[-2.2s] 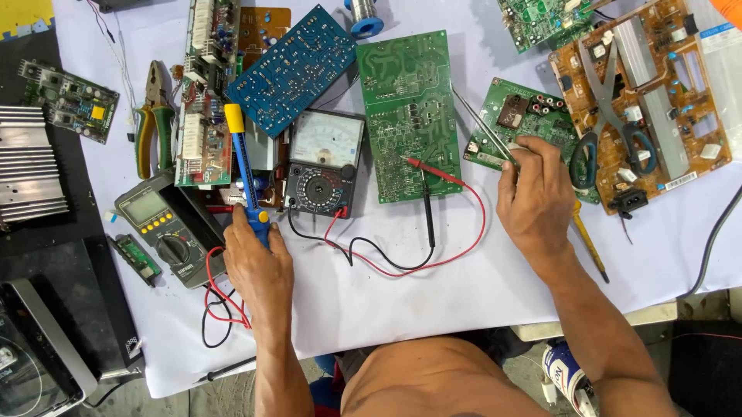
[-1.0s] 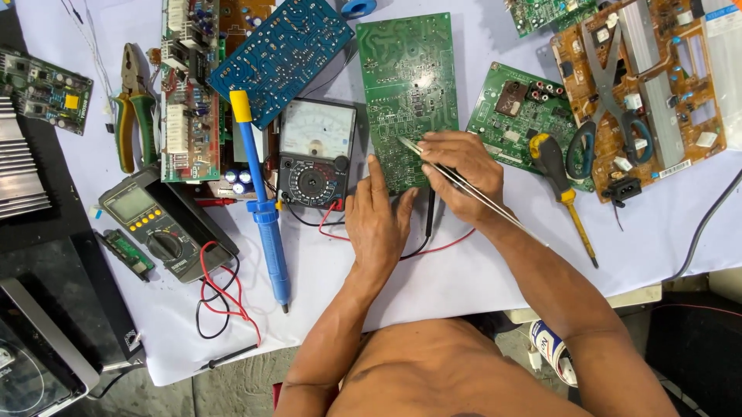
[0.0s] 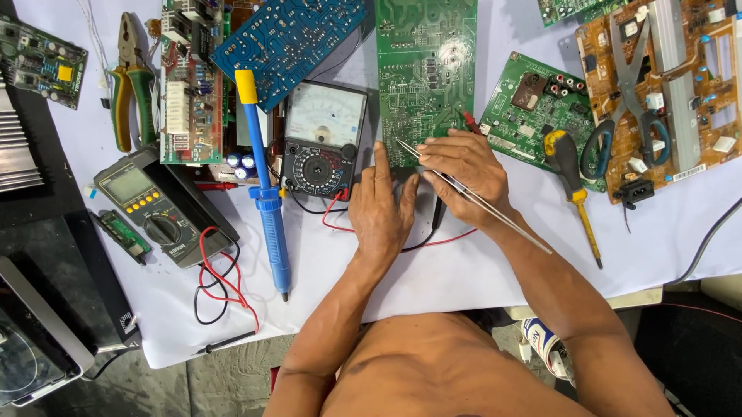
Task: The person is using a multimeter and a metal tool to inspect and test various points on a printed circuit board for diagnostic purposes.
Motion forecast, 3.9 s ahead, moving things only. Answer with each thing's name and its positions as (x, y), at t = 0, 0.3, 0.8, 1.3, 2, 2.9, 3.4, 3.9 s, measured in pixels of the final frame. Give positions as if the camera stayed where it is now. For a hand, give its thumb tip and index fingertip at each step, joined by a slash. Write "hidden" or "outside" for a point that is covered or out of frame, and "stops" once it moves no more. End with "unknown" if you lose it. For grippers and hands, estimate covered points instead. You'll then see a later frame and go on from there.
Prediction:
long metal tweezers: (473, 197) (486, 191) (487, 186) (473, 185) (473, 178) (469, 179) (470, 175) (486, 175)
left hand: (415, 175)/(381, 145) (413, 170)/(379, 144) (415, 164)/(369, 135) (416, 166)/(383, 142) stops

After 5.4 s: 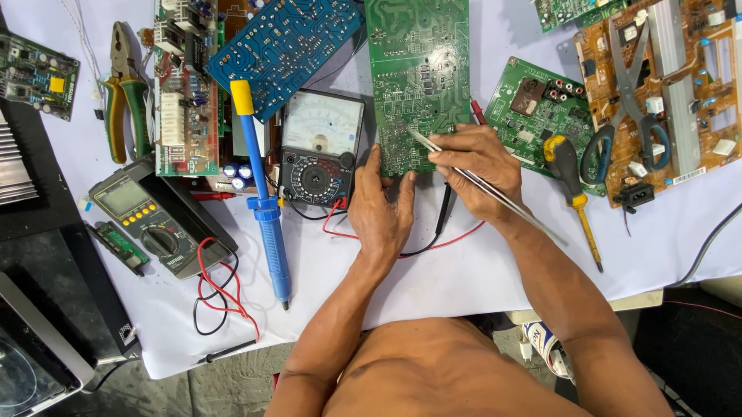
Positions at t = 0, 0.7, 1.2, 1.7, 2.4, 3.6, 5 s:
right hand: (436, 165)/(429, 158) (425, 171)/(420, 156) (425, 169)/(420, 153) (435, 169)/(429, 156) (428, 185)/(421, 177) (436, 179)/(433, 171) (423, 173)/(415, 165)

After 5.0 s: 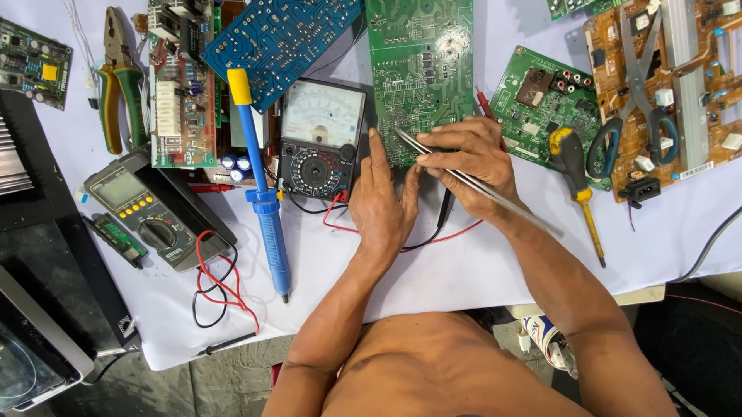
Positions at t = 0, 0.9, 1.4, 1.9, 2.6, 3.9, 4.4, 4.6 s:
long metal tweezers: (478, 183) (484, 182) (489, 170) (479, 195) (474, 179) (502, 154) (498, 158) (508, 154)
left hand: (417, 163)/(373, 130) (418, 163)/(374, 129) (420, 163)/(376, 130) (420, 166)/(373, 131) (399, 153)/(372, 111) (379, 152)/(375, 117) stops
right hand: (425, 167)/(418, 159) (430, 166)/(424, 152) (447, 146)/(442, 135) (435, 171)/(430, 162) (422, 158)/(416, 132) (431, 147)/(424, 134) (430, 156)/(422, 147) (435, 160)/(428, 152)

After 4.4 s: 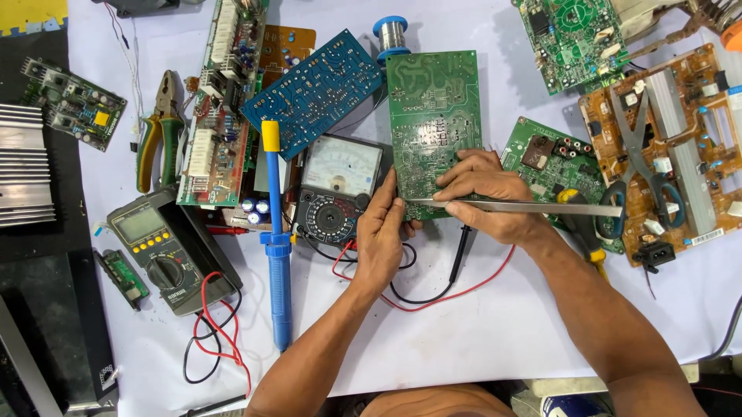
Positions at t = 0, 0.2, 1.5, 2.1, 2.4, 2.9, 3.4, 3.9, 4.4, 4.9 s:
long metal tweezers: (514, 207) (523, 203) (532, 200) (521, 204) (523, 206) (517, 205) (524, 201) (529, 203) (519, 208) (528, 205)
right hand: (446, 204)/(438, 195) (451, 207)/(444, 200) (461, 190)/(454, 182) (453, 187)/(449, 174) (453, 196)/(447, 186) (452, 188)/(446, 177) (458, 186)/(451, 175) (458, 191)/(449, 181) (450, 192)/(444, 179) (458, 186)/(452, 175)

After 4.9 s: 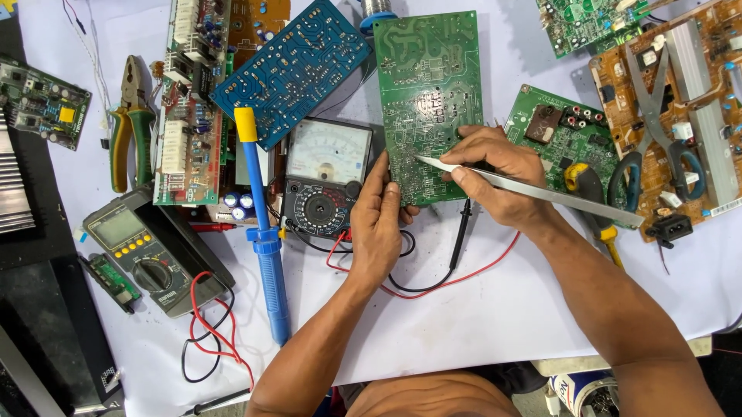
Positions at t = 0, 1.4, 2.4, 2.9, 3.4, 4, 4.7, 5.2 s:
long metal tweezers: (529, 190) (510, 193) (525, 190) (534, 184) (522, 192) (544, 178) (535, 185) (529, 186)
right hand: (452, 172)/(444, 160) (439, 186)/(432, 166) (446, 192)/(435, 185) (446, 196)/(436, 188) (441, 199)/(432, 187) (455, 190)/(445, 185) (451, 182)/(446, 169) (452, 174)/(448, 160)

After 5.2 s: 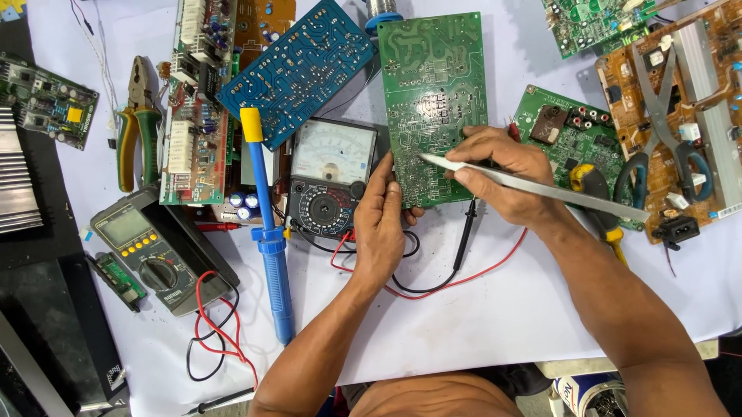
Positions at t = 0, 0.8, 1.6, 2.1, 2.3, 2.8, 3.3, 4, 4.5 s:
long metal tweezers: (533, 186) (536, 190) (531, 195) (539, 194) (540, 194) (527, 189) (536, 185) (544, 185) (520, 194)
right hand: (456, 175)/(453, 161) (456, 185)/(447, 174) (449, 183)/(444, 171) (458, 170)/(455, 159) (456, 177)/(453, 166) (448, 180)/(442, 169) (455, 179)/(449, 170) (456, 188)/(450, 184) (437, 197)/(431, 188)

